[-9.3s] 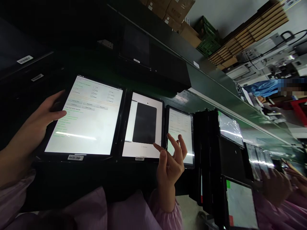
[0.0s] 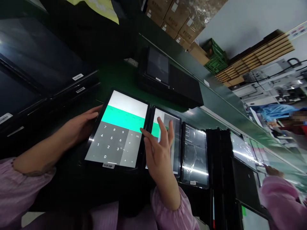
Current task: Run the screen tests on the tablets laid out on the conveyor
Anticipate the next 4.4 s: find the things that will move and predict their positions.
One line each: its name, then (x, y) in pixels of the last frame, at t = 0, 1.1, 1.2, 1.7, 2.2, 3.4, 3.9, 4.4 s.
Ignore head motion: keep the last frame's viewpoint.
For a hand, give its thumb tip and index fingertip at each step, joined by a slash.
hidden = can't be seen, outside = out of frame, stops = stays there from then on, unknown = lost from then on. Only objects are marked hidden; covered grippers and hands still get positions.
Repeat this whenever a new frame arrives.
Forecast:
left hand: (101, 113)/(107, 107) (109, 122)/(107, 107) (110, 123)/(107, 106) (104, 118)/(106, 108) (102, 116)/(105, 107) (110, 97)/(113, 91) (106, 102)/(108, 100) (104, 107)/(108, 97)
right hand: (148, 140)/(140, 130) (125, 139)/(116, 130) (136, 135)/(128, 127) (142, 131)/(136, 125) (162, 129)/(155, 123) (211, 147)/(200, 140) (210, 151)/(199, 143) (200, 166)/(189, 160)

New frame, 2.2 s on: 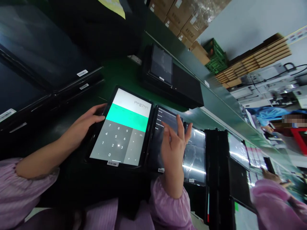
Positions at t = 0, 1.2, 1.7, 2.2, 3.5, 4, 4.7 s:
left hand: (107, 114)/(108, 105) (115, 95)/(118, 89) (111, 100)/(112, 97) (109, 105)/(113, 95) (109, 107)/(107, 104) (111, 107)/(113, 98) (116, 110)/(112, 96)
right hand: (166, 129)/(159, 123) (211, 147)/(200, 140) (210, 151)/(200, 143) (201, 164)/(190, 159) (198, 165)/(191, 160) (152, 161)/(148, 149) (178, 154)/(172, 147)

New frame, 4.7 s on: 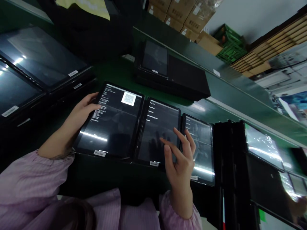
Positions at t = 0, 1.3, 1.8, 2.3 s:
left hand: (103, 105)/(102, 93) (95, 89)/(105, 84) (91, 89)/(97, 86) (90, 82)/(96, 89)
right hand: (167, 145)/(161, 139) (199, 128)/(190, 123) (207, 139)/(198, 133) (193, 135)/(185, 128)

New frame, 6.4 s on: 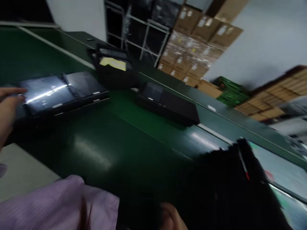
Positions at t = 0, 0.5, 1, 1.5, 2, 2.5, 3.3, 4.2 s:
black tray of three tablets: (47, 93) (54, 101) (61, 109) (67, 116) (115, 157) (130, 152) stops

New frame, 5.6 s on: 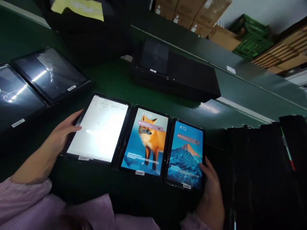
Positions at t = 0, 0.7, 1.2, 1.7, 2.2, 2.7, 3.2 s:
left hand: (84, 121)/(84, 110) (102, 149)/(85, 116) (81, 125)/(75, 110) (84, 127)/(84, 112) (86, 137)/(84, 112) (87, 135)/(80, 115) (83, 140)/(82, 119)
right hand: (196, 160)/(198, 153) (196, 167)/(200, 155) (171, 161)/(165, 156) (183, 163)/(175, 155) (193, 172)/(180, 168) (191, 175)/(180, 170) (190, 174)/(179, 171)

